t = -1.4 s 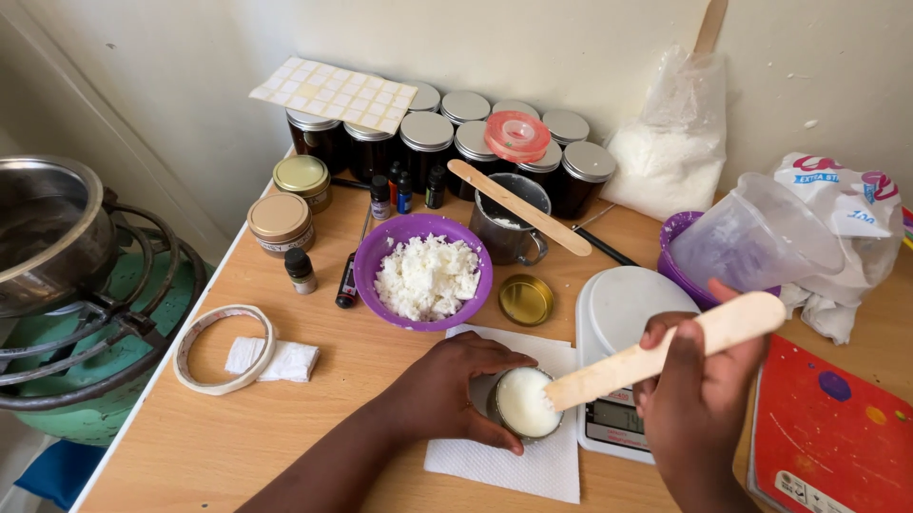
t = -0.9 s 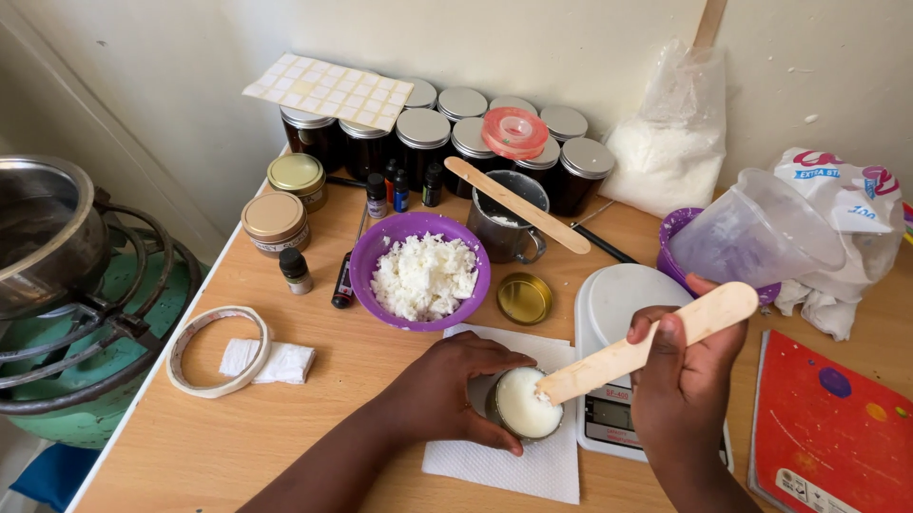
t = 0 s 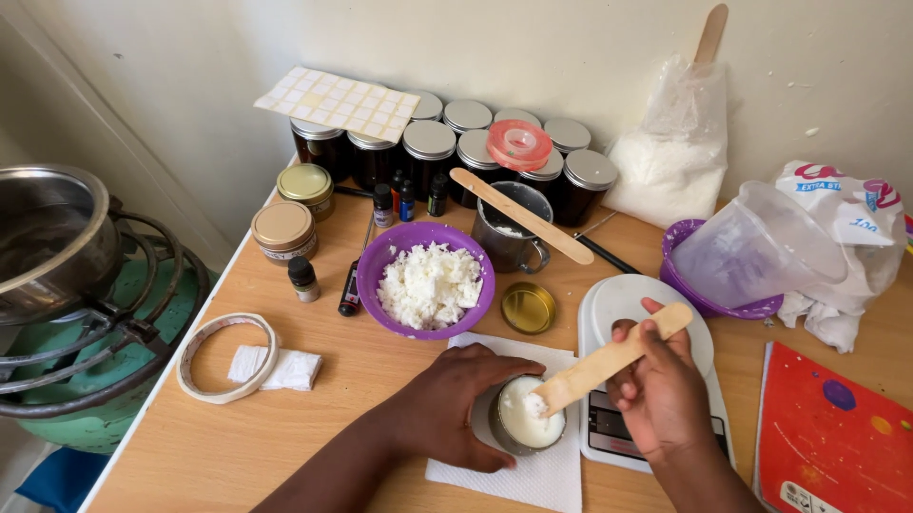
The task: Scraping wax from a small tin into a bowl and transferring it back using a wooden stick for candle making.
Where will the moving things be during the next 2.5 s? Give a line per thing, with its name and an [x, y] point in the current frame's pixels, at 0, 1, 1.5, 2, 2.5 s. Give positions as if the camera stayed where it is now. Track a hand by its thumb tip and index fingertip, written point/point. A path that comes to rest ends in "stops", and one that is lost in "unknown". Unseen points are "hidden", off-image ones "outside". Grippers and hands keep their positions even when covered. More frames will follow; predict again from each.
wide wooden stick with waxy tip: [611, 359] [646, 355] [647, 357] [668, 387] [659, 373]
left hand: [506, 471]/[538, 373] [509, 460]/[535, 377] [508, 463]/[536, 375] [539, 489]/[548, 368] [522, 474]/[531, 380]
right hand: [645, 323]/[642, 303] [659, 335]/[679, 310] [680, 330]/[679, 307] [682, 384]/[698, 357] [667, 364]/[683, 344]

